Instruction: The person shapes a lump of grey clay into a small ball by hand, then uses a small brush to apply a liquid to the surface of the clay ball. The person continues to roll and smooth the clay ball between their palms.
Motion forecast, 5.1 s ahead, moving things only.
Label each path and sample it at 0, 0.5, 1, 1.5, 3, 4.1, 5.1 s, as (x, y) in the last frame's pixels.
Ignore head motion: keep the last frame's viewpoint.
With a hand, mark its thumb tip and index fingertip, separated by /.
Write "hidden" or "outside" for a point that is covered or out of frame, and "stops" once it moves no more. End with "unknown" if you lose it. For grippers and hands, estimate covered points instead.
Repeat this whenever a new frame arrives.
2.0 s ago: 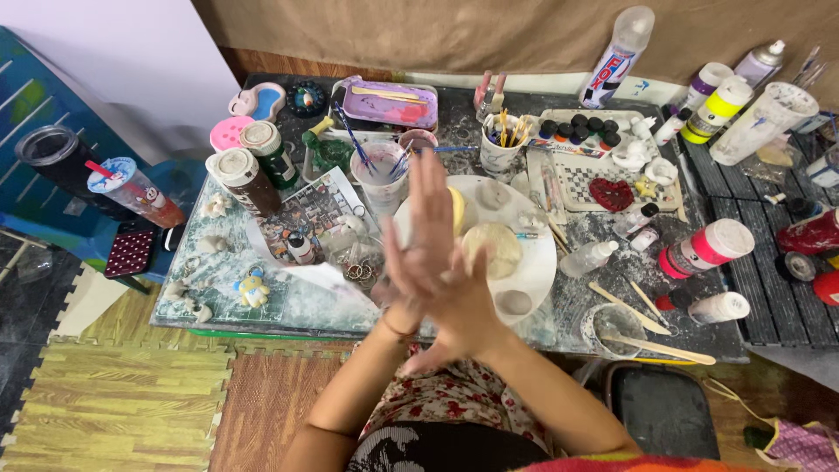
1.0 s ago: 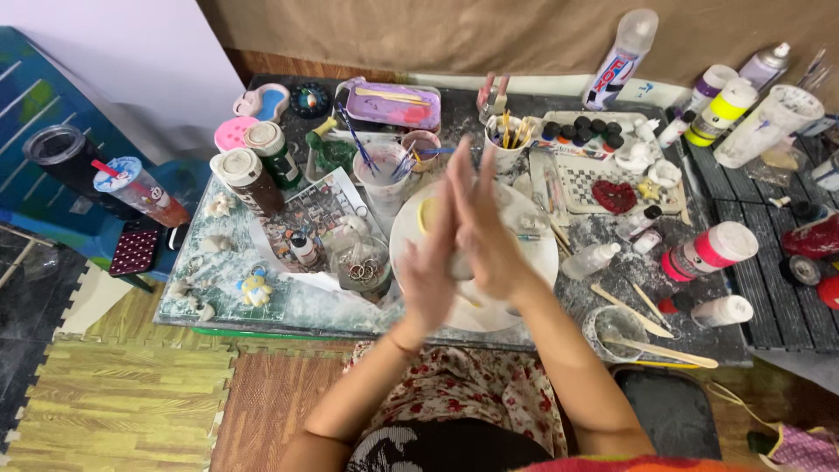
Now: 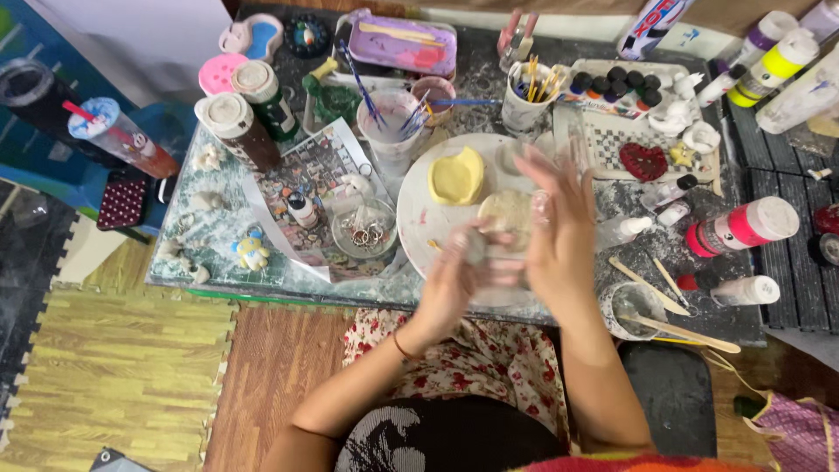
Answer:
grey clay ball: (473, 246) (434, 267) (421, 255) (452, 267) (556, 306) (555, 306) (578, 297)
small yellow-tipped brush: (439, 246) (439, 246) (457, 229) (500, 250) hidden hidden (695, 253)
left hand: (457, 240)/(489, 223) (416, 235)/(452, 263) (391, 223)/(429, 236) (488, 271)/(485, 242) (576, 307)/(581, 299) (575, 303)/(580, 299) (598, 291)/(604, 290)
right hand: (541, 204)/(519, 172) (476, 268)/(483, 256) (485, 257)/(494, 246) (532, 297)/(528, 284) (638, 290)/(644, 289) (642, 298)/(648, 288) (642, 300)/(654, 298)

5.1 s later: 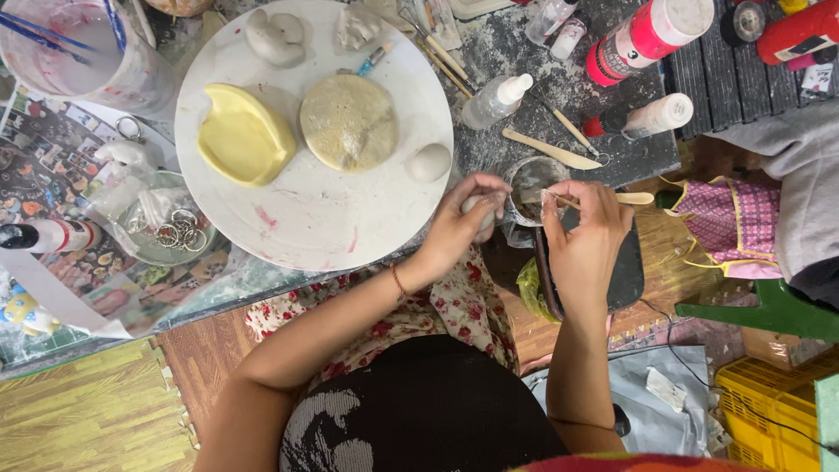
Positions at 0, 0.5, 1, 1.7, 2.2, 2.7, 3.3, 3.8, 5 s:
grey clay ball: (478, 212) (470, 205) (471, 206) (470, 208) (471, 208) (487, 236) (473, 268) (468, 259) (469, 257)
small yellow-tipped brush: (566, 202) (565, 199) (563, 199) (561, 200) (559, 201) (590, 204) (568, 285) (547, 278) (540, 277)
left hand: (498, 199)/(505, 193) (487, 194)/(499, 186) (488, 195)/(500, 189) (485, 196)/(499, 188) (487, 195)/(500, 189) (486, 209)/(517, 209) (499, 302)/(501, 246) (481, 289)/(492, 240) (488, 288)/(496, 240)
right hand: (545, 198)/(557, 193) (552, 199)/(556, 195) (551, 203)/(553, 194) (554, 204)/(555, 187) (550, 205)/(550, 191) (574, 214)/(585, 201) (572, 297)/(573, 281) (542, 275)/(543, 269) (539, 278)/(546, 265)

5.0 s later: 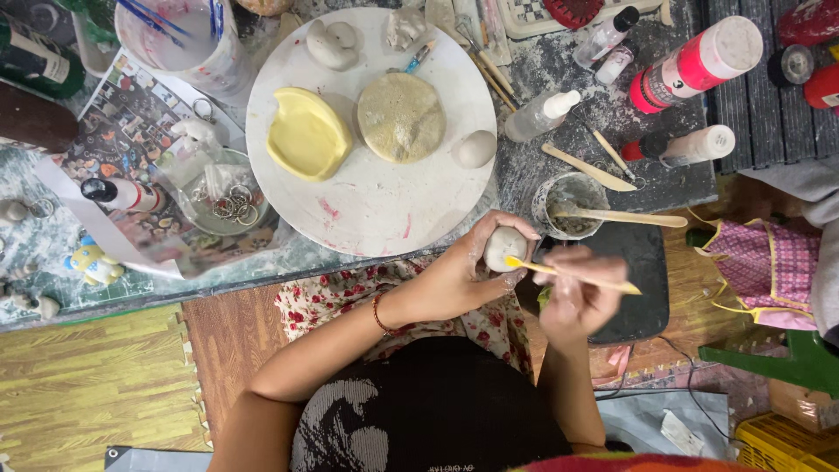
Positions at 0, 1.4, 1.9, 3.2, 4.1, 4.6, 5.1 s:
small yellow-tipped brush: (572, 275) (557, 273) (567, 282) (567, 271) (571, 263) (546, 269) (600, 266)
left hand: (519, 280)/(533, 234) (508, 275)/(528, 214) (503, 274)/(525, 222) (506, 289)/(533, 209) (507, 277)/(517, 229) (506, 279)/(523, 233) (506, 280)/(515, 231)
right hand: (571, 276)/(578, 264) (556, 270)/(563, 260) (559, 273)/(569, 266) (561, 267)/(566, 263) (560, 262)/(568, 257) (546, 272)/(555, 264) (593, 263)/(598, 259)

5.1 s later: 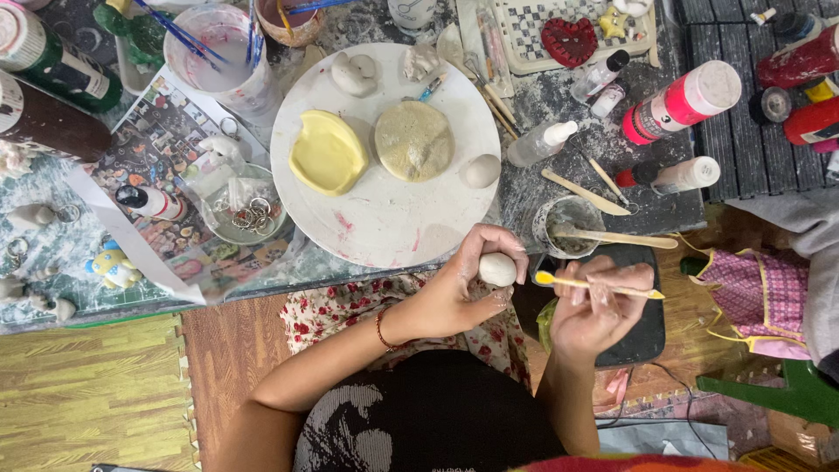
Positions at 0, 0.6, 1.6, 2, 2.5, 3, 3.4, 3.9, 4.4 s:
grey clay ball: (497, 270) (494, 277) (489, 284) (492, 286) (499, 271) (499, 274) (496, 280) (492, 278) (494, 265)
small yellow-tipped brush: (598, 286) (582, 292) (569, 275) (561, 290) (587, 291) (565, 289) (598, 291) (578, 291) (580, 284)
left hand: (510, 296)/(520, 250) (520, 302)/(518, 257) (516, 305)/(504, 210) (507, 304)/(502, 226) (518, 292)/(506, 248) (513, 296)/(513, 259) (519, 303)/(527, 268) (510, 300)/(516, 268) (511, 291)/(502, 244)
right hand: (591, 283)/(595, 279) (573, 282)/(578, 281) (565, 283)/(564, 278) (559, 290)/(560, 283) (582, 288)/(584, 287) (563, 289)/(566, 285) (596, 286)/(594, 282) (569, 289)/(574, 287) (587, 285)/(593, 277)

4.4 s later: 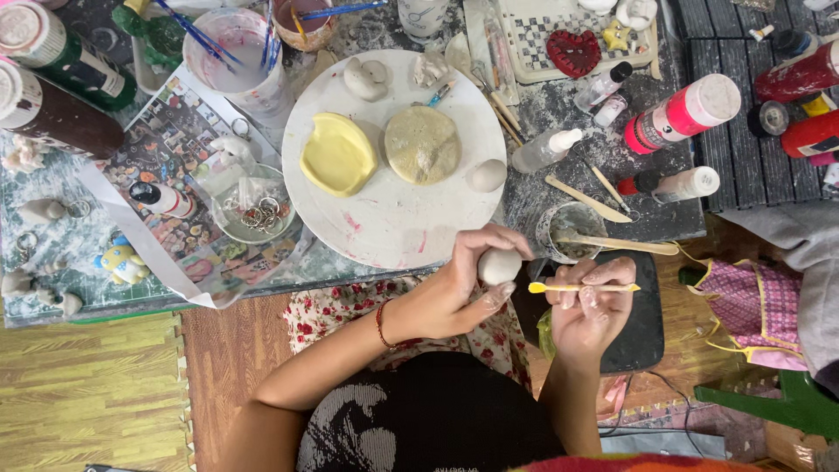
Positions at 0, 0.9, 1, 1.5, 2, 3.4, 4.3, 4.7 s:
small yellow-tipped brush: (583, 287) (577, 297) (574, 286) (568, 282) (560, 277) (560, 280) (576, 281) (573, 290)
left hand: (515, 293)/(509, 246) (506, 292)/(514, 228) (507, 292)/(517, 232) (507, 293)/(509, 253) (496, 286)/(520, 222) (516, 294)/(508, 274) (517, 292)/(522, 245) (516, 294)/(519, 246)
right hand: (590, 288)/(596, 280) (576, 291)/(587, 284) (568, 285)/(582, 280) (571, 284)/(580, 278) (557, 278)/(566, 271) (553, 277)/(558, 278) (563, 273)/(572, 274) (567, 277)/(575, 277)

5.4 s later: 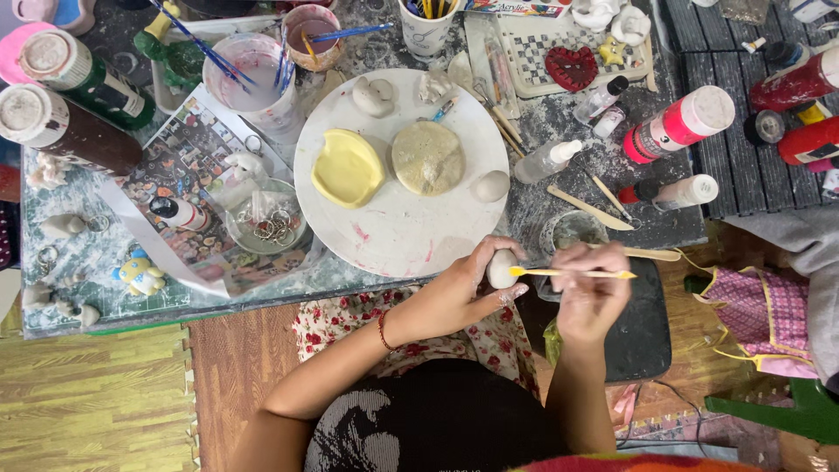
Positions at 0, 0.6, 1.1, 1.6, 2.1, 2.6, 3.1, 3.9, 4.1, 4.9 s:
grey clay ball: (503, 269) (491, 263) (399, 248) (449, 276) (423, 257) (443, 254) (462, 251) (443, 247) (456, 248) (432, 264)
small yellow-tipped brush: (572, 273) (592, 260) (440, 231) (396, 226) (396, 226) (396, 226) (396, 226) hidden hidden hidden
left hand: (520, 296)/(519, 253) (514, 290)/(511, 254) (386, 203)/(402, 251) (440, 230)/(459, 163) (373, 229)/(397, 125) (401, 181)/(418, 96) (431, 207)/(475, 151) (362, 190)/(410, 86) (404, 202)/(426, 110) (377, 216)/(407, 125)
right hand: (567, 273)/(573, 270) (589, 254)/(594, 251) (448, 248)/(447, 230) (470, 257)/(464, 163) (435, 260)/(469, 171) (388, 319)/(374, 271) (527, 246)/(477, 179) (493, 240)/(427, 207) (524, 227)/(452, 207) (479, 285)/(428, 184)

